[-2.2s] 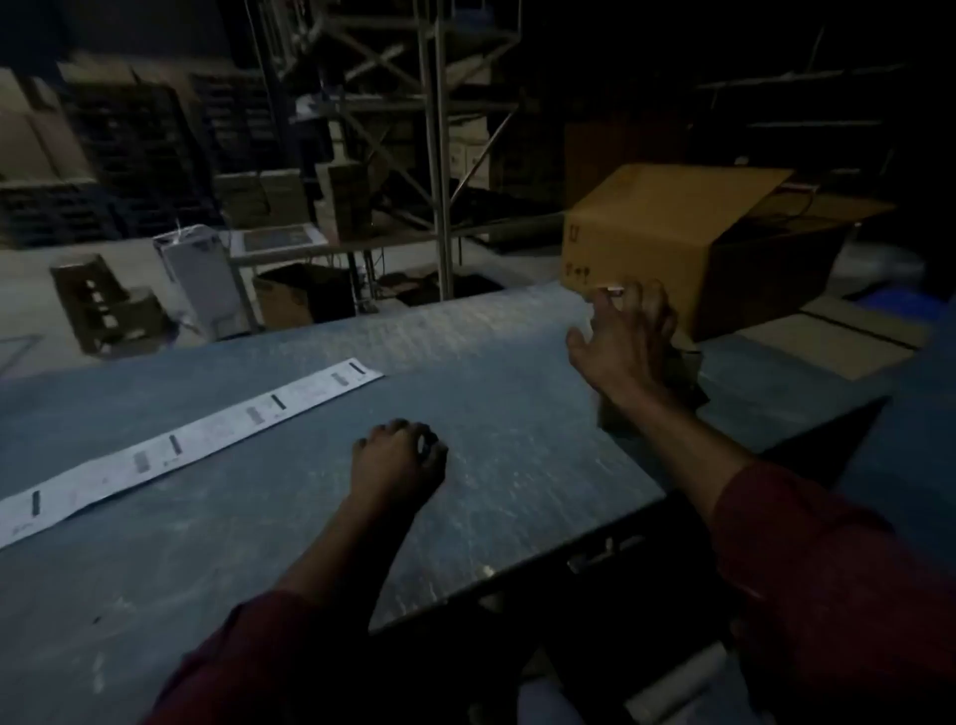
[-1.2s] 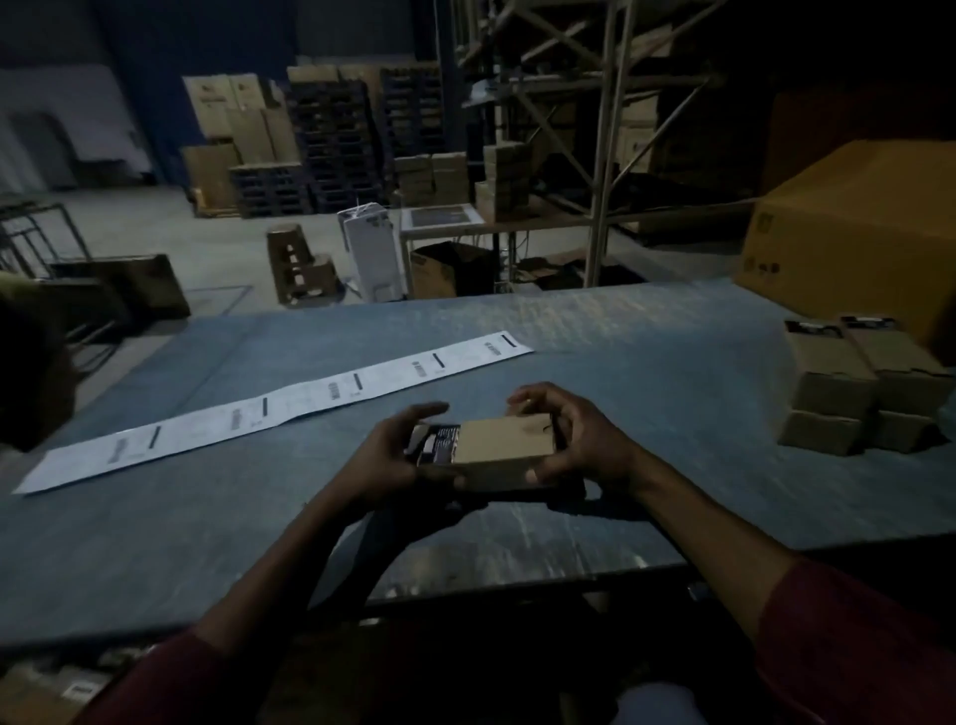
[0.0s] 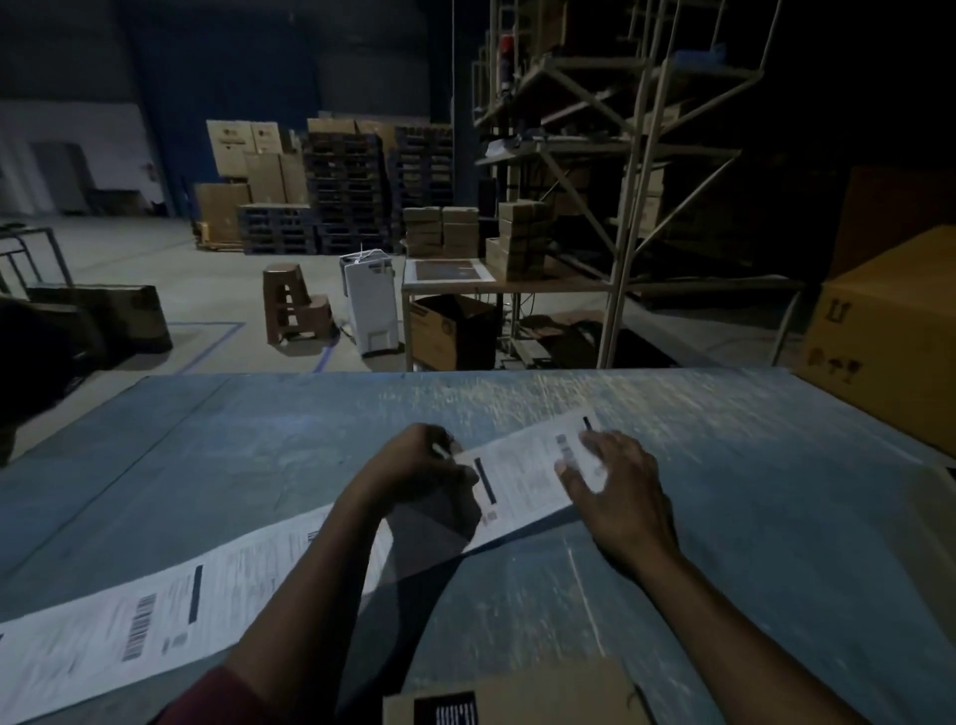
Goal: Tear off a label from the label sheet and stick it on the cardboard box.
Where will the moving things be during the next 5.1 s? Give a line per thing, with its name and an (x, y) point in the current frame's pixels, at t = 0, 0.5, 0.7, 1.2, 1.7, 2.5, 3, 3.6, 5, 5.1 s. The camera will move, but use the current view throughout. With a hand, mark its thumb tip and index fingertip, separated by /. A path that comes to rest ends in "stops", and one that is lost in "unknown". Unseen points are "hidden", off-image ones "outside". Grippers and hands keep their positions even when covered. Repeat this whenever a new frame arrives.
long white label sheet strip: (284, 561) (288, 592) (294, 586) (319, 596) (307, 609) (311, 542) (312, 523) (266, 557) stops
white shipping label with barcode: (535, 466) (493, 512) (496, 515) (522, 528) (526, 526) (649, 452) (705, 422) (547, 451) (608, 684) (551, 653)
left hand: (472, 471)/(458, 460) (499, 454)/(508, 454) (506, 445)/(515, 445) (531, 466)/(542, 461) (533, 473)/(540, 473) (491, 472)/(495, 452) (492, 470)/(485, 463) (502, 367)/(514, 437) (541, 607)/(538, 646) (532, 622)/(505, 666)
right hand: (562, 465)/(580, 437) (548, 446)/(554, 451) (521, 468)/(533, 453) (544, 469)/(550, 447) (576, 461)/(571, 436) (707, 444)/(734, 426) (789, 433)/(830, 421) (577, 465)/(596, 446) outside/(668, 700) outside/(742, 685)

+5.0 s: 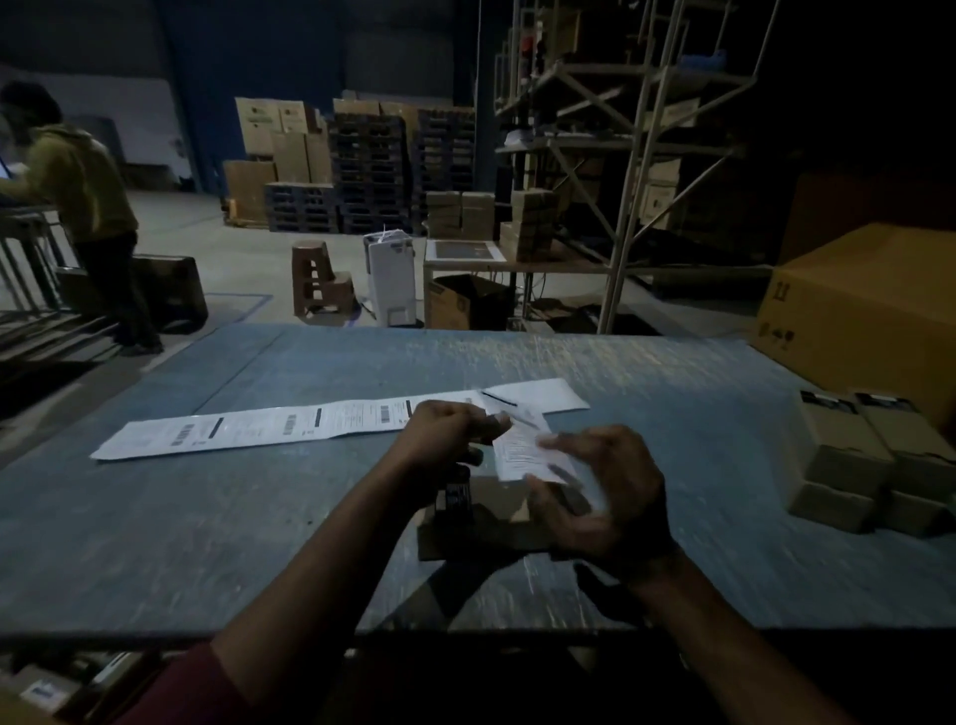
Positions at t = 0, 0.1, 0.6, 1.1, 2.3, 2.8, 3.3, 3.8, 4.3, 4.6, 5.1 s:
small cardboard box with black sticker: (485, 519) (485, 519) (485, 519) (485, 519) (485, 519) (485, 519) (485, 519) (485, 519) (498, 500) (506, 484) (507, 492)
white shipping label with barcode: (535, 448) (509, 439) (537, 474) (522, 488) (519, 503) (523, 502) (522, 509) (520, 509) (529, 491) (532, 480) (528, 496)
left hand: (505, 418)/(502, 434) (499, 421)/(484, 437) (503, 462)/(499, 488) (489, 484)/(477, 499) (461, 483)/(467, 477) (487, 496)/(487, 485) (482, 497)/(485, 483) (505, 501)/(482, 451) (456, 539)/(460, 459) (470, 479)/(462, 401) (512, 473)/(476, 430)
right hand: (543, 470)/(555, 435) (584, 451)/(590, 432) (583, 456)/(580, 460) (558, 482)/(574, 466) (555, 495)/(576, 477) (551, 492)/(577, 484) (543, 503)/(569, 497) (554, 454)/(570, 484) (532, 450)/(531, 478) (525, 473)/(534, 440) (522, 473)/(534, 442)

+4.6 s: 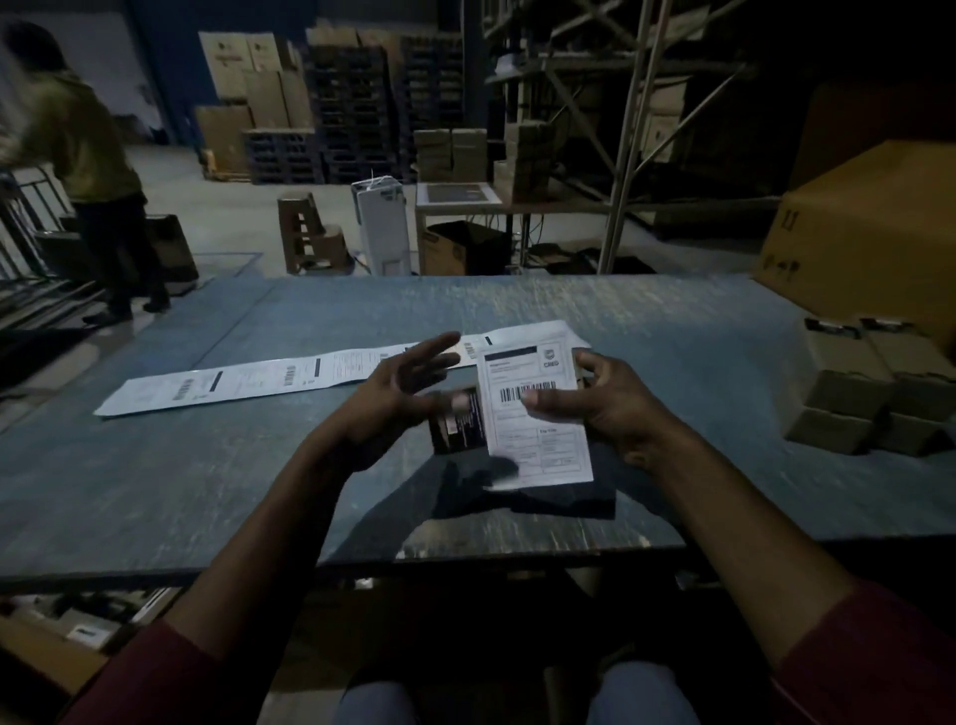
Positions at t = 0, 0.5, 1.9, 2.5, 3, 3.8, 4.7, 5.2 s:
small cardboard box with black sticker: (508, 419) (507, 428) (523, 422) (516, 427) (519, 409) (520, 430) (517, 451) (512, 452)
white shipping label with barcode: (533, 411) (529, 426) (550, 441) (538, 413) (544, 371) (528, 377) (534, 420) (531, 419)
left hand: (472, 412)/(460, 338) (513, 405)/(476, 365) (488, 371)/(496, 358) (479, 357)/(470, 325) (483, 439)/(486, 370) (471, 448)/(487, 393) (476, 462)/(494, 397) (485, 452)/(510, 416)
right hand: (527, 405)/(534, 374) (523, 405)/(535, 376) (560, 378)/(554, 395) (549, 394)/(545, 395) (569, 349)/(542, 388) (559, 455)/(553, 394) (566, 465)/(549, 403) (564, 460)/(543, 422)

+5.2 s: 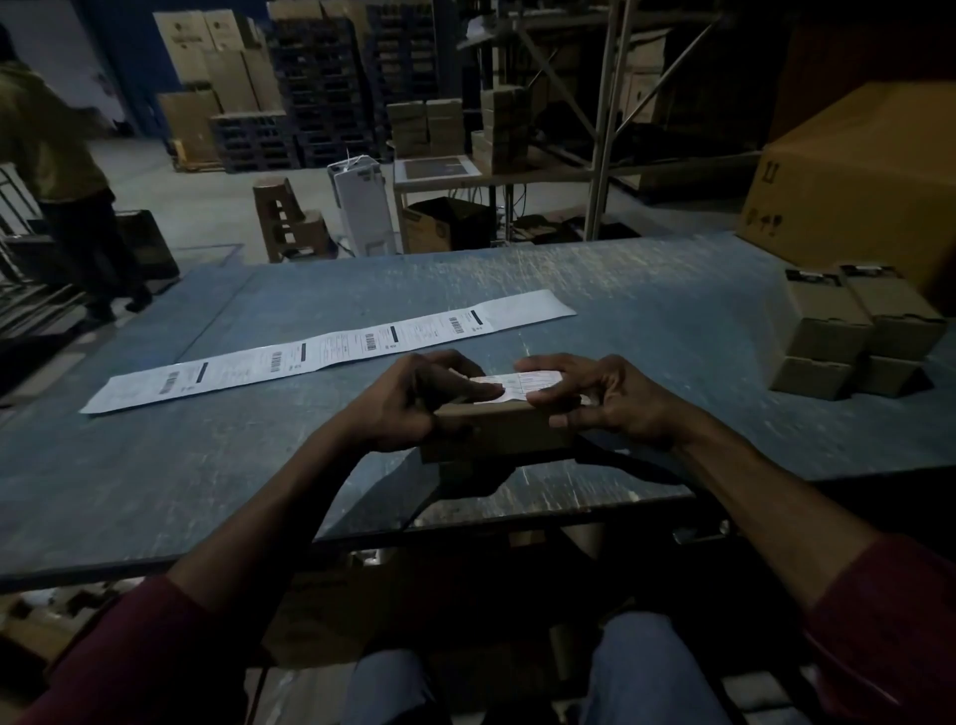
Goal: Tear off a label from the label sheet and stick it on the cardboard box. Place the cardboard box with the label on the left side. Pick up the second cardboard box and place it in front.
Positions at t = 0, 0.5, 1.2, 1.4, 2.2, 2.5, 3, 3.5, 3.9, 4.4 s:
small cardboard box with black sticker: (499, 419) (505, 424) (484, 405) (419, 398) (186, 450) stops
small cardboard box with black sticker: (820, 314) (820, 314) (820, 314) (820, 314) (820, 314) (820, 314) (830, 309) (742, 298) (501, 397) (490, 420)
white shipping label with barcode: (517, 386) (523, 394) (504, 390) (440, 388) (194, 415) stops
left hand: (472, 420)/(494, 383) (482, 432)/(521, 413) (470, 397)/(477, 337) (400, 414)/(405, 373) (199, 446)/(150, 399) (453, 390)/(437, 365) (603, 398)/(569, 406) (574, 393)/(557, 369) (386, 310)/(389, 306) (438, 317)/(440, 308)
right hand: (550, 423)/(528, 388) (558, 433)/(534, 397) (544, 423)/(561, 408) (475, 413)/(465, 377) (390, 420)/(377, 401) (504, 383)/(499, 366) (762, 348)/(826, 336) (755, 324)/(776, 303) (561, 413)/(553, 362) (508, 308)/(497, 297)

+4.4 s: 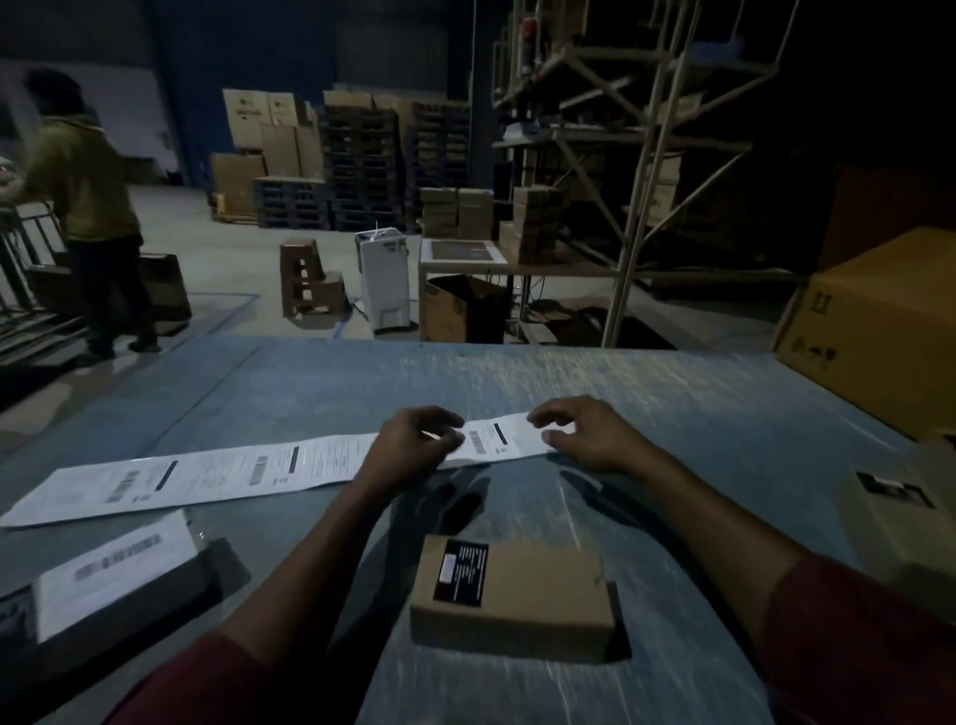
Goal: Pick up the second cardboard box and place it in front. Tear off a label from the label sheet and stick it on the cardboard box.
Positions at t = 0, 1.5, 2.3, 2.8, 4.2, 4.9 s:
long white label sheet strip: (306, 463) (425, 382) (423, 384) (417, 407) (452, 440) (474, 432)
white shipping label with barcode: (466, 442) (443, 383) (426, 382) (432, 417) (426, 427) (410, 414)
left hand: (461, 440)/(465, 429) (472, 428)/(447, 389) (475, 431)/(458, 402) (457, 432)/(460, 422) (387, 399)/(387, 399) (352, 393)/(352, 392)
right hand: (544, 436)/(531, 420) (500, 406)/(493, 377) (472, 422)/(476, 356) (469, 440)/(464, 364) (476, 445)/(492, 355) (517, 431)/(509, 389)

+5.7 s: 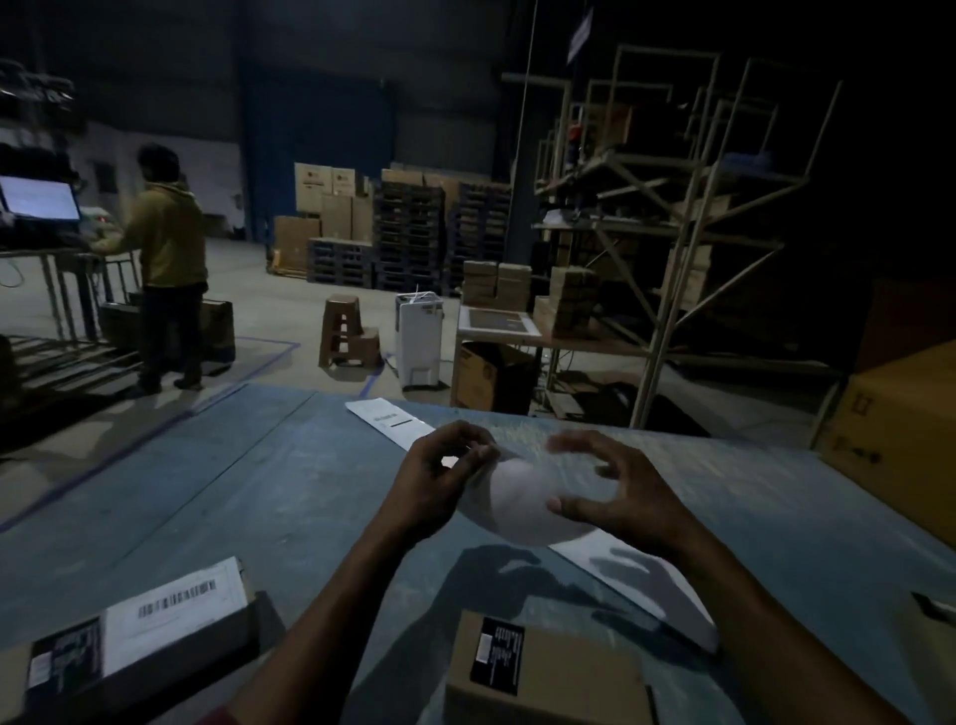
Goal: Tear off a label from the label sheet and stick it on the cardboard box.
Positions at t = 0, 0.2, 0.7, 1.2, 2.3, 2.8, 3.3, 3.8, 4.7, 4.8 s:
white shipping label with barcode: (520, 501) (528, 498) (600, 542) (559, 573) (628, 654) (590, 686) (580, 679) stops
left hand: (485, 447)/(493, 450) (494, 448)/(501, 451) (491, 531)/(479, 557) (566, 567)/(561, 591) (579, 616)/(563, 620) (559, 657)/(523, 582) (540, 654)/(500, 566) (552, 653)/(505, 569) (527, 620)/(490, 592) (516, 610)/(481, 587)
right hand: (547, 502)/(547, 441) (583, 514)/(580, 501) (647, 547)/(647, 547) (604, 637)/(587, 608) (673, 657)/(681, 630) (635, 700)/(654, 677) (624, 709)/(664, 647) (623, 713)/(663, 633) (636, 665)/(665, 655) (659, 680)/(672, 653)

